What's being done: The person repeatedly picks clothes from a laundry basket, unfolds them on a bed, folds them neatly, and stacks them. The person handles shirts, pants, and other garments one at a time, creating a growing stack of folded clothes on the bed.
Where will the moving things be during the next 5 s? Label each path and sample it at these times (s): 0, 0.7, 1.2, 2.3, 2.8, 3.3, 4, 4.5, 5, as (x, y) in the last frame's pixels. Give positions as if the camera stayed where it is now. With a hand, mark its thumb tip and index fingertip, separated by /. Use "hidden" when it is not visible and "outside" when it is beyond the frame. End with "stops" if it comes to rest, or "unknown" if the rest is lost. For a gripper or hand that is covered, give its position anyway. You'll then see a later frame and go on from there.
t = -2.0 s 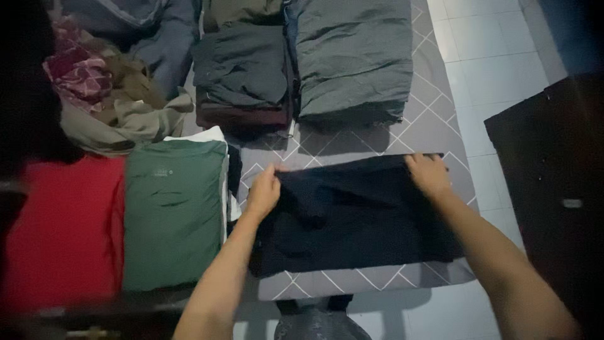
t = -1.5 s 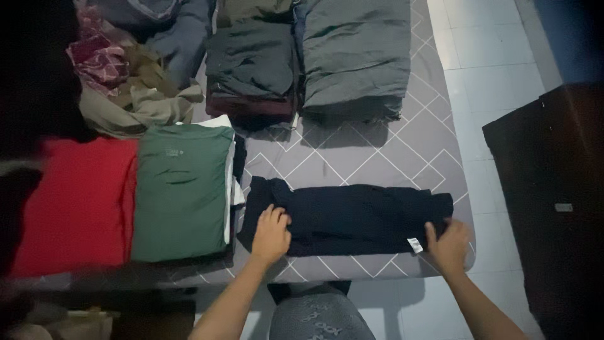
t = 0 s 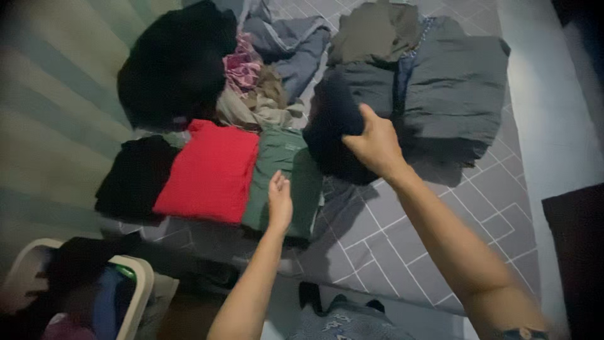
navy garment: (338, 127) (269, 179) stops
light blue shirt: hidden outside outside outside outside outside (305, 247) (428, 215) (381, 221)
left hand: (286, 181)/(281, 172) (270, 208)/(260, 192) (242, 227)/(235, 217) outside outside outside (299, 265)/(292, 220) (342, 134)/(357, 131) (444, 107)/(439, 110)
right hand: (348, 144)/(358, 114) (271, 207)/(268, 185) (241, 221)/(233, 198) outside outside/(58, 335) (55, 253)/(49, 248) (342, 169)/(339, 150) (539, 181)/(542, 167) (408, 201)/(402, 176)

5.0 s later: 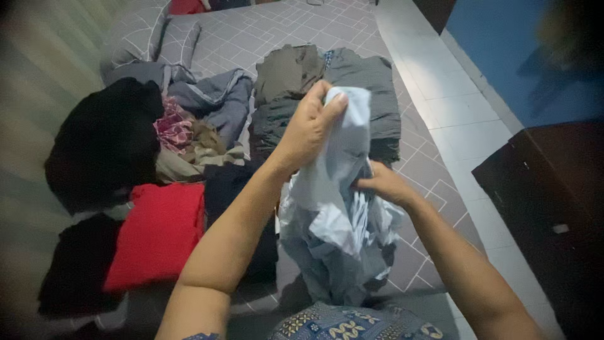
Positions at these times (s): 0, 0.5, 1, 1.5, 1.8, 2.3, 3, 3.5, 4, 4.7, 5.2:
light blue shirt: (338, 203) (384, 170) (471, 145) (473, 180) (390, 208) (378, 218) (374, 205) (371, 203) (381, 206) (376, 206) (376, 211)
left hand: (340, 98)/(341, 102) (316, 130)/(317, 120) (449, 36)/(453, 30) (403, 124)/(414, 111) (320, 179)/(324, 173) (325, 266)/(320, 275) (319, 243)/(330, 250) (323, 216)/(318, 201) (337, 233)/(330, 216) (338, 172)/(330, 166) (330, 206)/(335, 200)
right hand: (356, 185)/(347, 168) (427, 140)/(432, 122) (586, 128)/(590, 123) (474, 216)/(474, 191) (358, 251)/(352, 233) (433, 251)/(466, 262) (459, 245)/(456, 252) (403, 227)/(413, 235) (388, 230)/(393, 224) (418, 165)/(412, 147) (439, 210)/(430, 199)

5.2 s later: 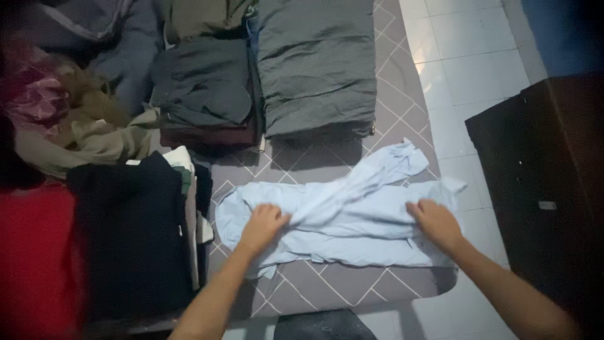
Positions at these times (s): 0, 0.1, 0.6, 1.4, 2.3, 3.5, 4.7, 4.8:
light blue shirt: (342, 222) (344, 225) (339, 222) (346, 220) (292, 232) outside (157, 29) (157, 29)
left hand: (281, 225)/(287, 216) (276, 243)/(289, 230) (300, 253)/(298, 231) (348, 242)/(349, 218) (307, 292)/(308, 283) (186, 190)/(162, 165) (141, 242)/(108, 222) (126, 268)/(90, 251)
right hand: (418, 220)/(409, 206) (415, 239)/(405, 218) (366, 186)/(354, 176) (444, 233)/(437, 234) (284, 265)/(284, 251) outside (103, 230)/(61, 198) (90, 264)/(42, 237)

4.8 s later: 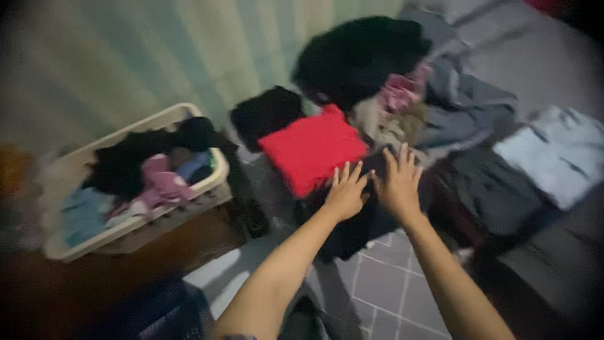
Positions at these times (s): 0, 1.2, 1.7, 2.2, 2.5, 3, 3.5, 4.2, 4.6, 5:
pink polka-dot top: (163, 183) (139, 182) (176, 198) (178, 177) (193, 155) (418, 231) outside (486, 332) (531, 339) outside
left hand: (365, 198)/(370, 173) (186, 181)/(195, 173) (189, 198)/(175, 191) (184, 177)/(197, 170) (171, 151)/(164, 126) (296, 221)/(312, 204) (473, 286)/(493, 305) (507, 262)/(520, 270) (508, 238)/(522, 257) (537, 284)/(545, 288)
right hand: (372, 179)/(386, 151) (189, 203)/(194, 180) (200, 162)/(202, 169) (213, 202)/(217, 189) (243, 176)/(249, 166) (383, 211)/(394, 194) outside outside outside outside

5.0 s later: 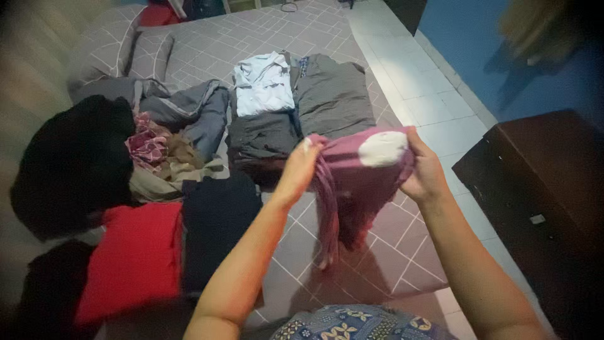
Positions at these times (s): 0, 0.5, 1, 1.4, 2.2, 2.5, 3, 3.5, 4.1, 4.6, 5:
pink polka-dot top: (359, 179) (350, 186) (356, 170) (346, 150) (339, 237) (338, 242) (338, 238) (353, 260) (348, 229) (337, 228) (310, 228)
left hand: (322, 146)/(327, 143) (306, 117)/(326, 112) (270, 112)/(281, 105) (243, 103)/(245, 93) (290, 266)/(284, 271) (285, 270)/(286, 275) (254, 282)/(255, 286) (270, 310)/(276, 314) (292, 234)/(286, 229) (300, 239)/(299, 234) (282, 233)/(275, 233)
right hand: (410, 136)/(385, 139) (409, 169)/(389, 168) (457, 132)/(436, 127) (468, 88)/(473, 81) (428, 257)/(430, 260) (409, 276)/(408, 271) (410, 270)/(406, 277) (450, 298)/(456, 307) (408, 223)/(417, 224) (374, 218)/(375, 224) (316, 243)/(318, 234)

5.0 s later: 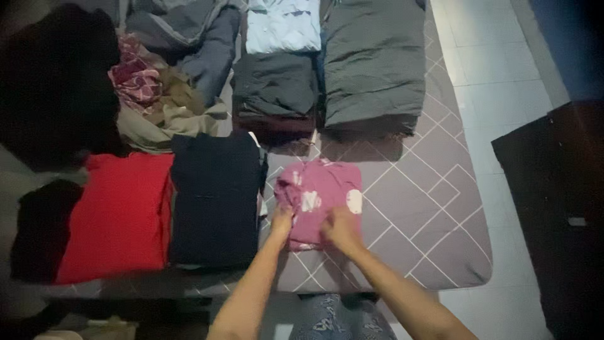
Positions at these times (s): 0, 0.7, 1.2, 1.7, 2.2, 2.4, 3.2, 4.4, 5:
pink polka-dot top: (321, 204) (332, 186) outside outside outside outside hidden hidden hidden
left hand: (289, 205)/(282, 202) (297, 213)/(301, 218) (326, 190)/(308, 167) (331, 195)/(313, 170) (331, 191)/(312, 168) (326, 192)/(314, 171) (209, 282)/(180, 264) outside outside
right hand: (325, 224)/(329, 214) (357, 185)/(351, 181) outside outside outside (383, 68)/(377, 44) (207, 294)/(181, 284) outside outside

